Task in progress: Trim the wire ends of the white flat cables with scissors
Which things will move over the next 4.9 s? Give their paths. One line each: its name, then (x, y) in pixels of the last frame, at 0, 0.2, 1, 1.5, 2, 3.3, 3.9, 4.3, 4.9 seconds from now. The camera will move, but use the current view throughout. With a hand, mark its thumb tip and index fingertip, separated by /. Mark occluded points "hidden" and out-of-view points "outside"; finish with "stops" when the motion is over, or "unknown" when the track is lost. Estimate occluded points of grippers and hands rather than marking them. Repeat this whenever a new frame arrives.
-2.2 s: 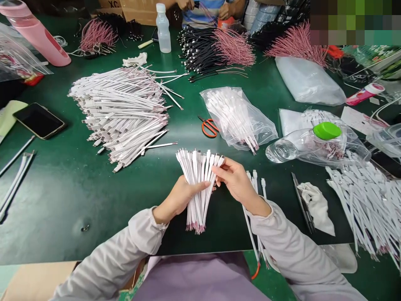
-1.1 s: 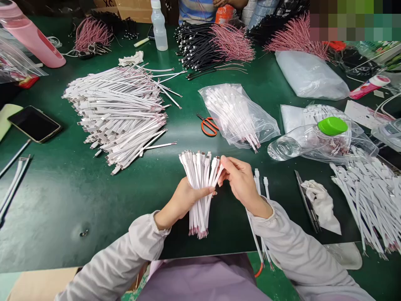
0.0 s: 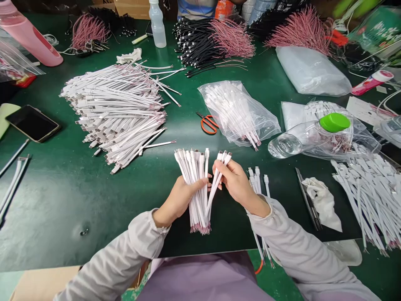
small bunch of white flat cables: (215, 186) (216, 188) (218, 188) (218, 188) (217, 189) outside hidden hidden hidden
left hand: (211, 178)/(209, 175) (214, 182)/(209, 177) (214, 182)/(209, 182) (211, 179)/(208, 180) (211, 181)/(208, 178) (216, 180)/(211, 173) (225, 184)/(219, 183) (221, 178)/(221, 180) (220, 178)/(218, 180)
right hand: (215, 160)/(215, 170) (212, 163)/(210, 167) (208, 171)/(210, 173) (208, 169)/(205, 169) (208, 169)/(213, 174) outside (226, 174)/(223, 171) (215, 168)/(220, 171) (215, 165)/(214, 169)

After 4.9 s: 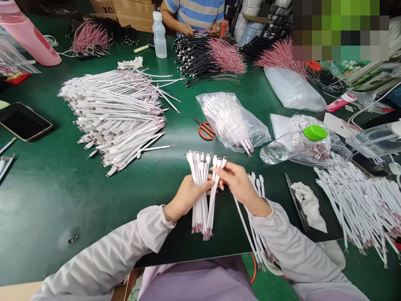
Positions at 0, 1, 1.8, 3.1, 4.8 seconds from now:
bundle of white flat cables: (202, 193) (202, 195) (200, 194) (201, 196) (65, 226)
left hand: (218, 181)/(216, 183) (217, 185)/(214, 186) (219, 184)/(214, 187) (219, 186)/(217, 186) (100, 203)/(111, 205)
right hand: (213, 168)/(212, 172) (219, 171)/(223, 173) (214, 178)/(216, 181) (214, 175)/(218, 179) unknown

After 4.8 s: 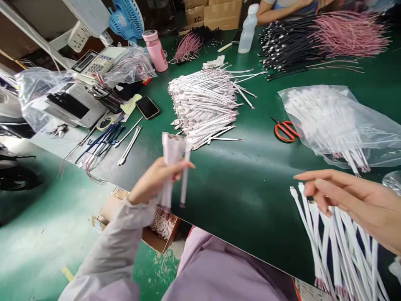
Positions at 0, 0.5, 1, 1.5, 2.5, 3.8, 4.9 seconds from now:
bundle of white flat cables: (172, 170) (110, 155) (177, 184) (269, 194) (268, 192) (269, 193) (255, 188)
single white flat cable: (185, 174) (129, 135) stops
left hand: (191, 163)/(194, 168) (113, 144)/(114, 135) (185, 167)/(186, 158) (304, 190)/(287, 185) (284, 185)/(274, 181) (286, 184)/(277, 181) (285, 172)/(276, 178)

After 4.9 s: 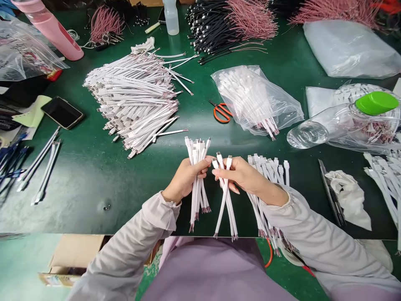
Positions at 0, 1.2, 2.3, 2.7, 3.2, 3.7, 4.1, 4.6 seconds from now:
bundle of white flat cables: (198, 180) (198, 179) (206, 180) (207, 179) (208, 180) (210, 182) stops
left hand: (217, 157)/(214, 164) (221, 161)/(214, 168) (218, 166)/(214, 169) (222, 168)/(218, 167) (216, 169)/(217, 167) (218, 167)/(210, 169) (220, 171)/(212, 177) (215, 167)/(212, 172)
right hand: (211, 175)/(219, 180) (212, 178)/(221, 183) (219, 155)/(222, 160) (223, 151)/(220, 155) (217, 157)/(224, 164) (216, 163)/(221, 162) (216, 164)/(218, 164) (218, 156)/(223, 161)

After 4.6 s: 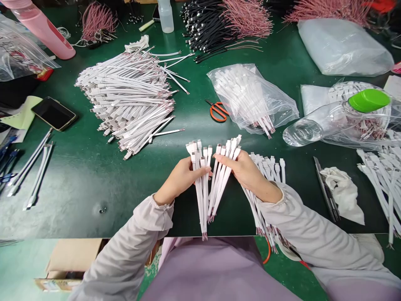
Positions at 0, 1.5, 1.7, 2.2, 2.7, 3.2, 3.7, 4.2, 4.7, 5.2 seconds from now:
bundle of white flat cables: (211, 182) (215, 180) (216, 180) (220, 181) (219, 180) (221, 179) (222, 181) (225, 180) (228, 182) (228, 183)
left hand: (212, 167)/(209, 172) (215, 171)/(210, 168) (219, 171)/(211, 170) (222, 177)/(215, 174) (217, 168)/(211, 167) (218, 167)/(217, 168) (224, 175)/(216, 172) (216, 169)/(215, 163) (222, 173)/(221, 172) (226, 178)/(222, 178)
right hand: (214, 156)/(220, 161) (215, 156)/(216, 157) (211, 164)/(212, 163) (216, 157)/(214, 157) (216, 155)/(219, 157) (218, 152)/(222, 157) (215, 159)/(215, 159) (216, 155)/(220, 155) (215, 160)/(219, 163) (213, 166)/(220, 164)

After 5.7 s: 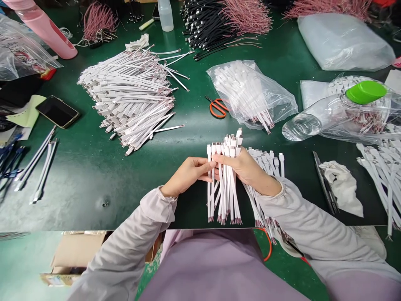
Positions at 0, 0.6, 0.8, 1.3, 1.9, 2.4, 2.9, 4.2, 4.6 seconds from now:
bundle of white flat cables: (228, 179) (264, 188) (254, 192) stops
crumpled white cloth: (341, 186) (341, 186) (348, 183) outside outside outside (366, 134) (231, 161) (231, 158)
clear bottle with green cap: (330, 113) (330, 113) (330, 113) (330, 113) (330, 113) (330, 113) (337, 116) (316, 113) (316, 113)
left hand: (222, 163)/(221, 171) (232, 166)/(223, 169) (234, 166)/(225, 170) (244, 165)/(235, 170) (229, 169)/(226, 164) (228, 170)/(226, 168) (230, 167)/(225, 171) (233, 166)/(228, 169) (231, 164)/(229, 167)
right hand: (212, 158)/(219, 159) (252, 153)/(259, 152) (336, 152)/(342, 159) outside outside/(395, 76) (383, 78)/(365, 82) (395, 102)/outside (228, 162)/(225, 162) (233, 155)/(232, 157)

